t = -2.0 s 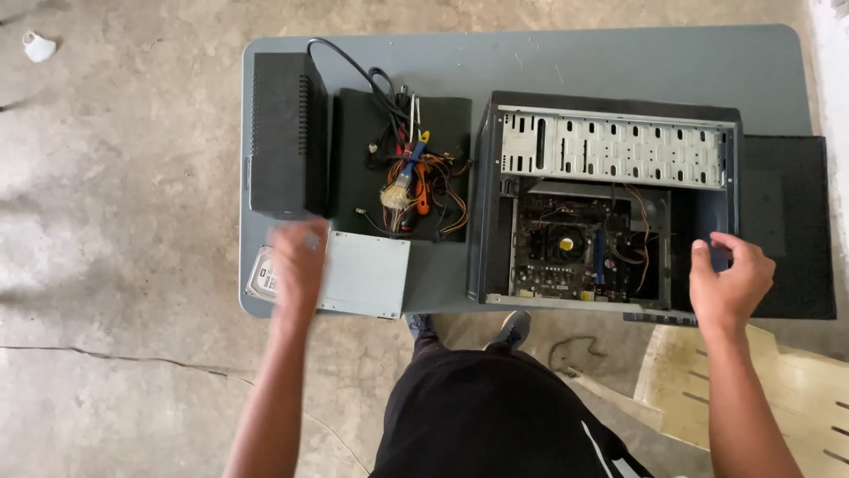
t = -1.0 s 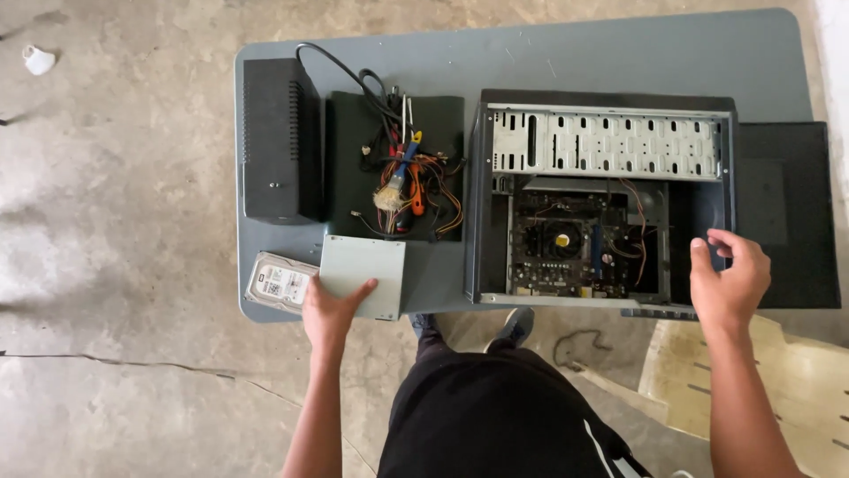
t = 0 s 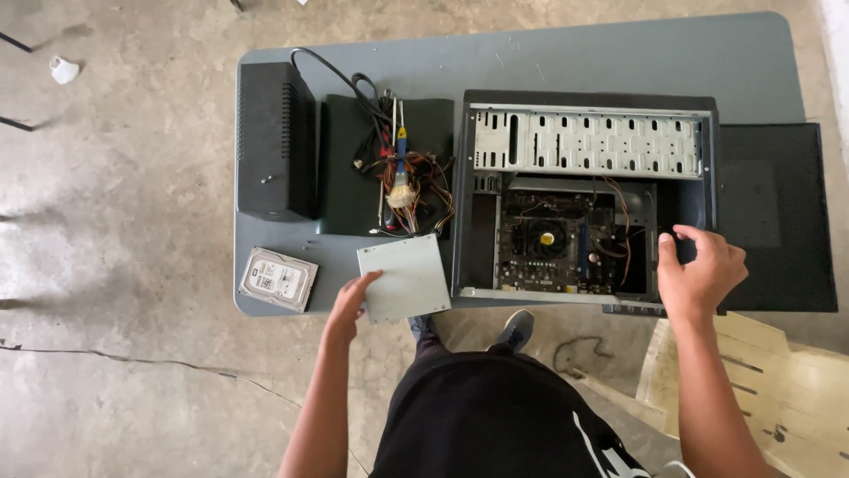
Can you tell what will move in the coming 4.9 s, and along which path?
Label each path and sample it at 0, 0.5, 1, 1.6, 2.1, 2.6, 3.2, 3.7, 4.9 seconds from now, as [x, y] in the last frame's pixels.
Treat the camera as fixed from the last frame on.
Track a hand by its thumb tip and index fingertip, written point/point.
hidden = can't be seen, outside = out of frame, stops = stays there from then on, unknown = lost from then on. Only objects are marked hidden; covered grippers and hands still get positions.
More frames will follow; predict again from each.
grey power supply with cables: [403, 278] [410, 272] [415, 271] [368, 272] [176, 207] [211, 145] [562, 156] [554, 223] [499, 244]
left hand: [377, 272]/[380, 278] [391, 262]/[368, 255] [407, 275]/[392, 273] [385, 293]/[330, 261] [211, 249]/[63, 184] [197, 183]/[164, 119] [588, 207]/[481, 123] [566, 267]/[521, 200] [483, 232]/[488, 194]
right hand: [668, 237]/[675, 232] [666, 234]/[672, 233] [670, 230]/[677, 231] [669, 234]/[674, 235] [669, 237]/[670, 239] [658, 235]/[661, 234] [698, 170]/[640, 131] [569, 201]/[565, 195] [498, 201]/[508, 208]

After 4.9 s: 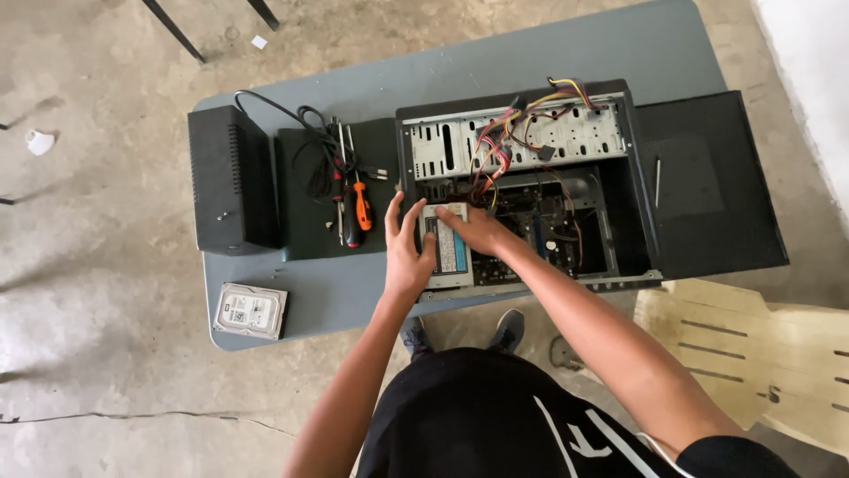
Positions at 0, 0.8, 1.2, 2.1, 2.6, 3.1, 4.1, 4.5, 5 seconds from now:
long screwdriver with orange and black handle: [657, 186] [657, 186] [657, 186] [657, 186] [657, 186] [657, 186] [657, 186] [657, 186] [716, 189]
left hand: [429, 236]/[426, 201] [423, 229]/[432, 211] [326, 243]/[322, 236] [172, 221]/[172, 215] [225, 219]/[210, 208] [261, 228]/[279, 229] [382, 221]/[377, 220] [374, 221]/[372, 224] [381, 236]/[384, 231]
right hand: [431, 206]/[452, 212] [423, 215]/[450, 220] [511, 267]/[512, 249] [447, 369]/[448, 377] [428, 347]/[434, 347] [400, 295]/[404, 307] [450, 297]/[449, 299] [681, 212]/[685, 219] [688, 232]/[682, 239]

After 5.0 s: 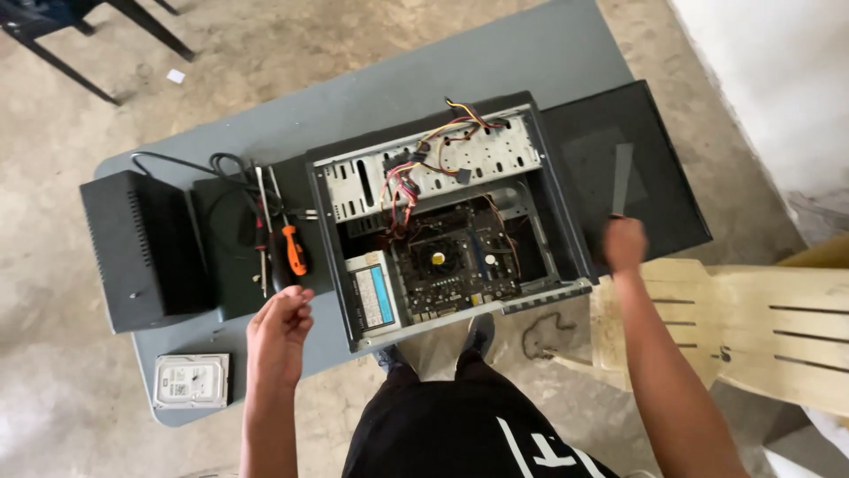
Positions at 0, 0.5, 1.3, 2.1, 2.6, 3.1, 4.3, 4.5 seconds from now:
long screwdriver with orange and black handle: [620, 199] [562, 273] [425, 449] [420, 446] [425, 416] [434, 414] [429, 410] [430, 408]
small silver screw: hidden [314, 260] [390, 377] [388, 369] [399, 366] [407, 340] stops
left hand: [299, 298]/[302, 292] [307, 255]/[308, 258] [385, 370]/[399, 368] [386, 361]/[396, 363] [401, 363]/[410, 359] [399, 270]/[369, 233] [405, 289]/[388, 256] [408, 285]/[387, 257]
right hand: [618, 222]/[615, 229] [701, 425]/[716, 423] [428, 467]/outside [423, 454]/outside [428, 428]/[417, 434] [437, 428]/[430, 422] [434, 429]/[430, 418] [434, 426]/[432, 416]

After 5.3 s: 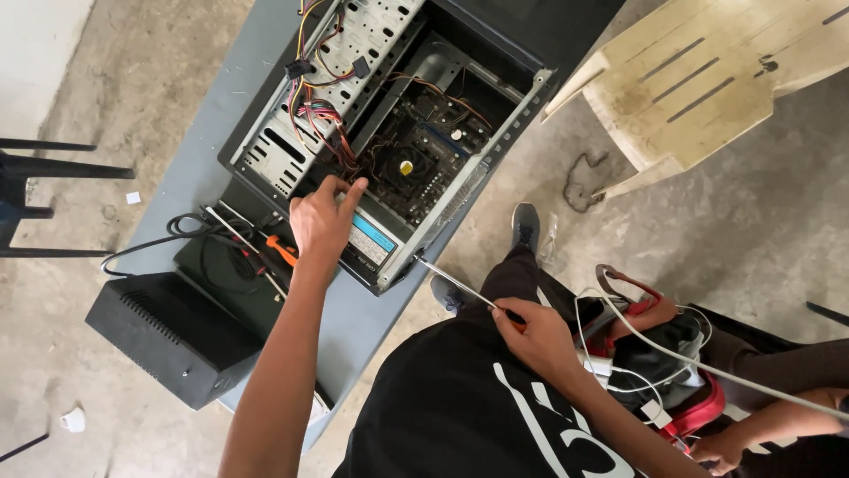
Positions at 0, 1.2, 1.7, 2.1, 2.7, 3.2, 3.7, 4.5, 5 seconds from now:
left hand: [367, 182]/[347, 201] [373, 173]/[345, 193] [384, 194]/[347, 200] [356, 199]/[349, 213] [359, 196]/[353, 217] [357, 197]/[353, 221] [358, 194]/[352, 218] [359, 195]/[353, 216] [355, 187]/[350, 176]

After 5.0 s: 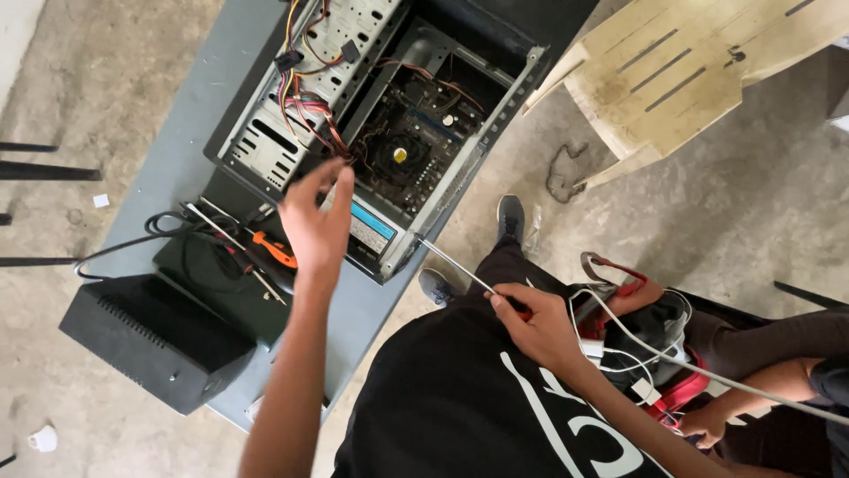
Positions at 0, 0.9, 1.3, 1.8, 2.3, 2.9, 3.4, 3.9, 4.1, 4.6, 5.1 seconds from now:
long screwdriver with orange and black handle: [486, 287] [467, 292] [461, 292] [462, 283] [470, 279] [496, 286] [488, 290] [487, 288] [488, 288] [491, 289] [496, 285]
small silver screw: [417, 236] [400, 230] [394, 229] [390, 219] [400, 218] [431, 235] [423, 244] stops
left hand: [350, 173]/[344, 163] [392, 222]/[403, 219] [387, 220]/[402, 215] [383, 218]/[398, 208] [388, 215]/[404, 208] [369, 179]/[340, 206] [342, 182]/[340, 209] [340, 182]/[341, 210] [341, 181]/[342, 209] [349, 179]/[343, 204] [375, 189]/[351, 179]
right hand: [490, 296]/[489, 285] [481, 305]/[464, 310] [473, 304]/[458, 304] [475, 296]/[464, 292] [474, 293]/[470, 283] [502, 294]/[501, 288] [495, 298]/[496, 290] [491, 296]/[493, 288] [493, 294]/[495, 287] [495, 301]/[508, 301] [510, 305]/[506, 283]

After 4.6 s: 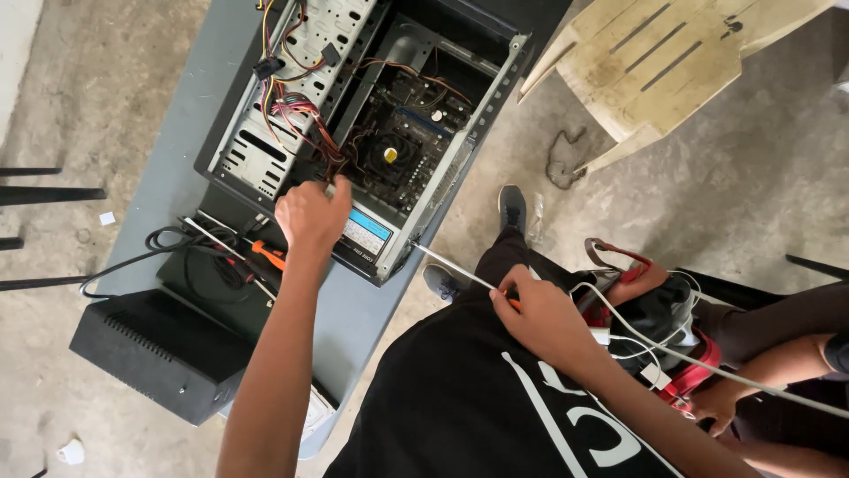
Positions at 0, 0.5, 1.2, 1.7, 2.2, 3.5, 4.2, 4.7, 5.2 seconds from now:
long screwdriver with orange and black handle: [488, 285] [493, 281] [490, 288] [489, 283] [495, 283] [492, 286] [486, 283] [505, 275] [504, 275]
left hand: [340, 183]/[336, 209] [365, 193]/[342, 184] [361, 194]/[341, 196] [357, 192]/[330, 217] [354, 190]/[332, 209] [356, 190]/[333, 189] [356, 189]/[334, 203] [177, 395]/[168, 389] [176, 399]/[173, 394]
right hand: [492, 297]/[506, 296] [507, 301]/[503, 278] [504, 290]/[504, 311] [513, 288]/[518, 313] [507, 311]/[518, 300] [516, 286]/[509, 319] [506, 299]/[507, 317] [524, 288]/[517, 295] [518, 292]/[514, 289]

